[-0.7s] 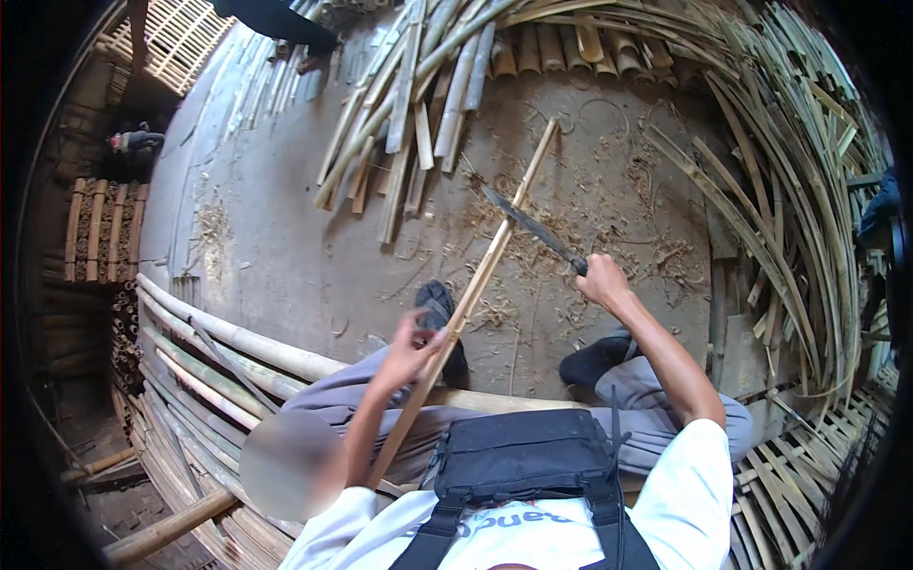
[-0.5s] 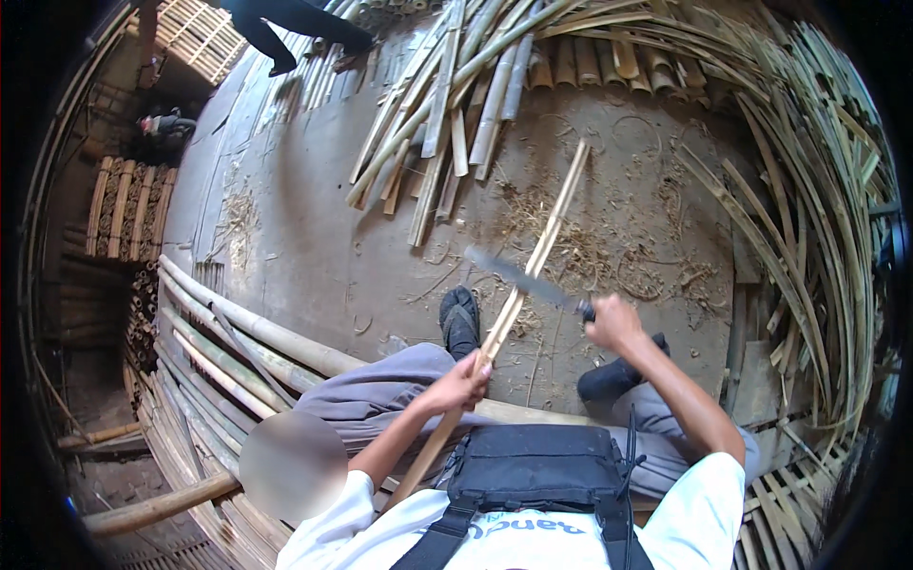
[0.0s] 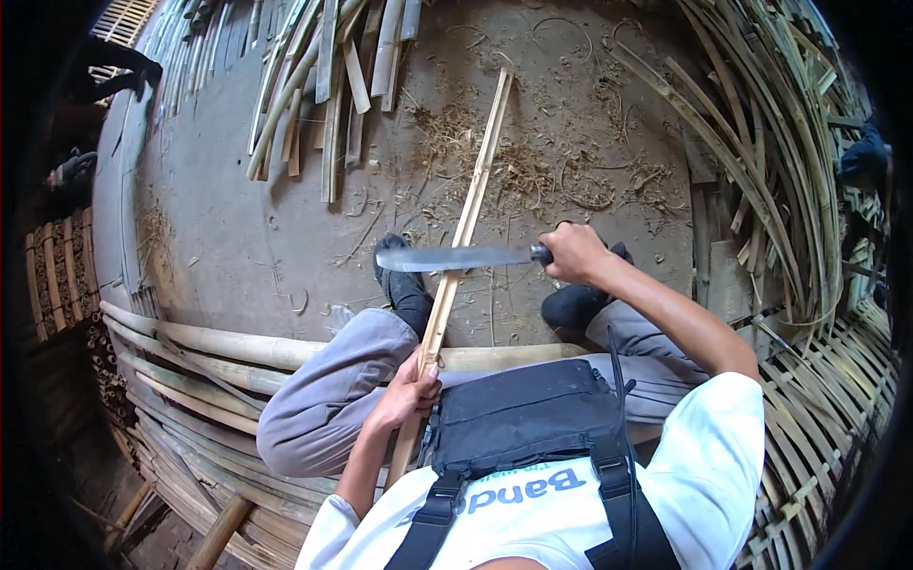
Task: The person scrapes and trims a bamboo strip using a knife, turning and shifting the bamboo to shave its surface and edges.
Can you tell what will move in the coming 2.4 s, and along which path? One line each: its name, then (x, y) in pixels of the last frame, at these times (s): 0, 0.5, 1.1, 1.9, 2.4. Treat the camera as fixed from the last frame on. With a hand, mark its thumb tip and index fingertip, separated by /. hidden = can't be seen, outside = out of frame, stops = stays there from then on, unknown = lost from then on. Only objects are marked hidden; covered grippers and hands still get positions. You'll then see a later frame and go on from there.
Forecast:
long split bamboo strip: (452, 271) (471, 266) (480, 248) stops
large knife with dark handle: (471, 258) (545, 159) (547, 156) (533, 139) (583, 126)
left hand: (442, 369)/(442, 367) (449, 374)/(448, 374) (443, 384)/(443, 377) (439, 388)/(440, 386) (436, 380)/(435, 382)
right hand: (558, 248)/(559, 237) (586, 192)/(589, 187) (603, 167)/(607, 162) (589, 168)/(592, 163) (615, 168)/(619, 168)

